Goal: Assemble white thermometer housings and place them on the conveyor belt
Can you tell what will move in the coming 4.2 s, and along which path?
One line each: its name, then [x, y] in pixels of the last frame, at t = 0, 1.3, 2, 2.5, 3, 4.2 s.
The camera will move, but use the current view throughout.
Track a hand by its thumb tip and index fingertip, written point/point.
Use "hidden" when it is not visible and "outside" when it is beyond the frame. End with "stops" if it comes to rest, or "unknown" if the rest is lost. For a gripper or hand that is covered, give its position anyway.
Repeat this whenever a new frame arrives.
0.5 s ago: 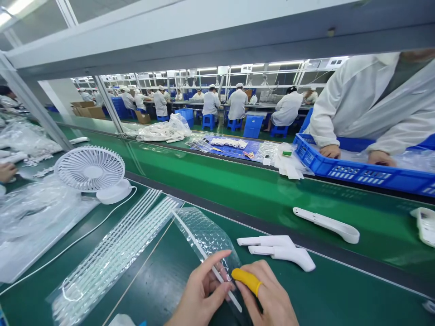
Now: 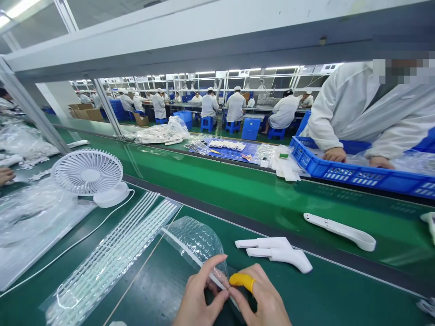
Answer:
white thermometer housing: [280, 255] [277, 277] [250, 288] [251, 291] [251, 292] [259, 293]
clear plastic sheet with white strip: [200, 254] [213, 261] [207, 256] [212, 257] [210, 256] [213, 258]
left hand: [224, 290]/[227, 257] [214, 267]/[224, 272] [233, 295]/[230, 273] [234, 299]/[232, 278] [233, 298]/[232, 279] [219, 269]/[223, 268]
right hand: [232, 284]/[230, 282] [294, 295]/[288, 288] unknown

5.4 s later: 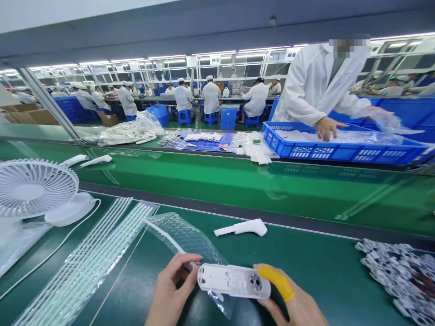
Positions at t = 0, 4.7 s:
white thermometer housing: [234, 281] [396, 213]
white thermometer housing: [242, 227] [222, 264]
right hand: [265, 286]/[256, 263] [249, 263]/[242, 247]

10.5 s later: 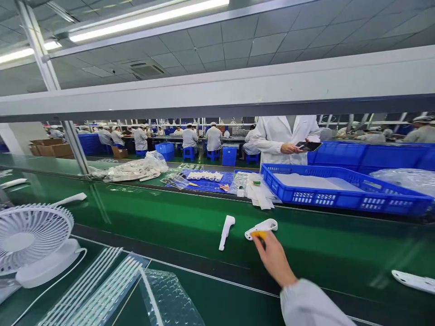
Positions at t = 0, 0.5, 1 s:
white thermometer housing: [262, 228] [268, 255] outside
clear plastic sheet with white strip: [170, 301] [170, 301] outside
right hand: [252, 234]/[252, 236] [270, 237]/[272, 246] outside

